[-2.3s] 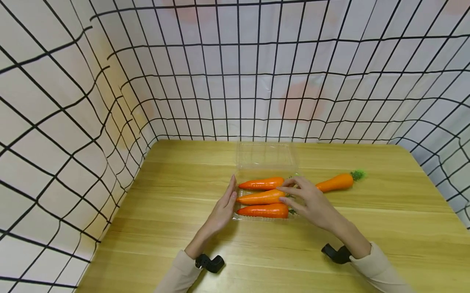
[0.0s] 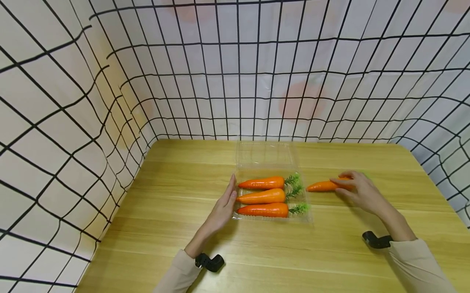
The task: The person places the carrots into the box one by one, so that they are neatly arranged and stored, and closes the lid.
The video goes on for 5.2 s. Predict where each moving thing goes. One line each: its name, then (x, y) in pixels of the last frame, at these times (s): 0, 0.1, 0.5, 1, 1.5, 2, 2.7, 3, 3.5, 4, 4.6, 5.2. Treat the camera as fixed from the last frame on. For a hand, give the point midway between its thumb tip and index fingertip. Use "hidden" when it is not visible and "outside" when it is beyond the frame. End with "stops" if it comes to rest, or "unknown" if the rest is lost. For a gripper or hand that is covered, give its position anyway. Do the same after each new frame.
orange toy carrot with green top: (333, 185) (332, 186) (333, 188) (333, 179) (323, 173) (304, 174) (283, 178) (275, 182) (270, 185) (268, 187) stops
right hand: (336, 185) (337, 186) (337, 187) (340, 181) (332, 177) (315, 177) (292, 179) (283, 182) (276, 185) stops

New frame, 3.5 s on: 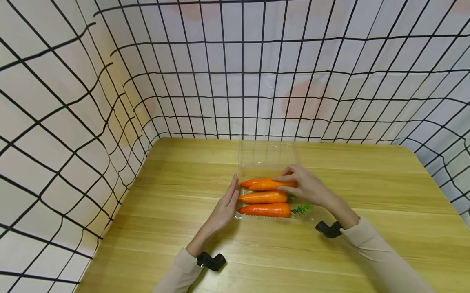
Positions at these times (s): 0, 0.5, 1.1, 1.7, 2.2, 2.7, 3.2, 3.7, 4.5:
right hand: (278, 185) (275, 186) (281, 184) (278, 185) (272, 185) (272, 186) (282, 177) (311, 174) (333, 178)

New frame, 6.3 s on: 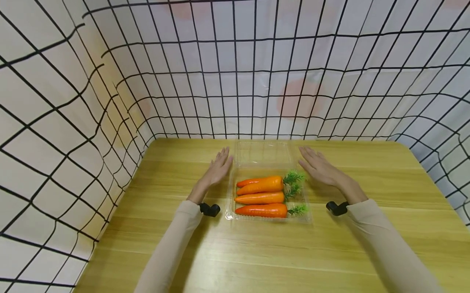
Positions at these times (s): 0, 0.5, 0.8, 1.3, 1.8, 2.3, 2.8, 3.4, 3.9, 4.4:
left hand: (233, 151) (234, 149) (235, 148) (233, 140) (231, 133) (228, 131) (226, 147) (231, 163) (233, 172) (235, 176)
right hand: (302, 153) (299, 151) (298, 151) (302, 143) (307, 138) (314, 140) (320, 153) (319, 171) (316, 177) (314, 183)

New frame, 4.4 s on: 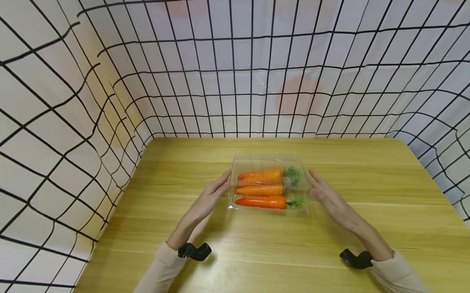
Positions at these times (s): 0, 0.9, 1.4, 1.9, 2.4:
left hand: (234, 175) (235, 183) (234, 187) stops
right hand: (313, 181) (309, 191) stops

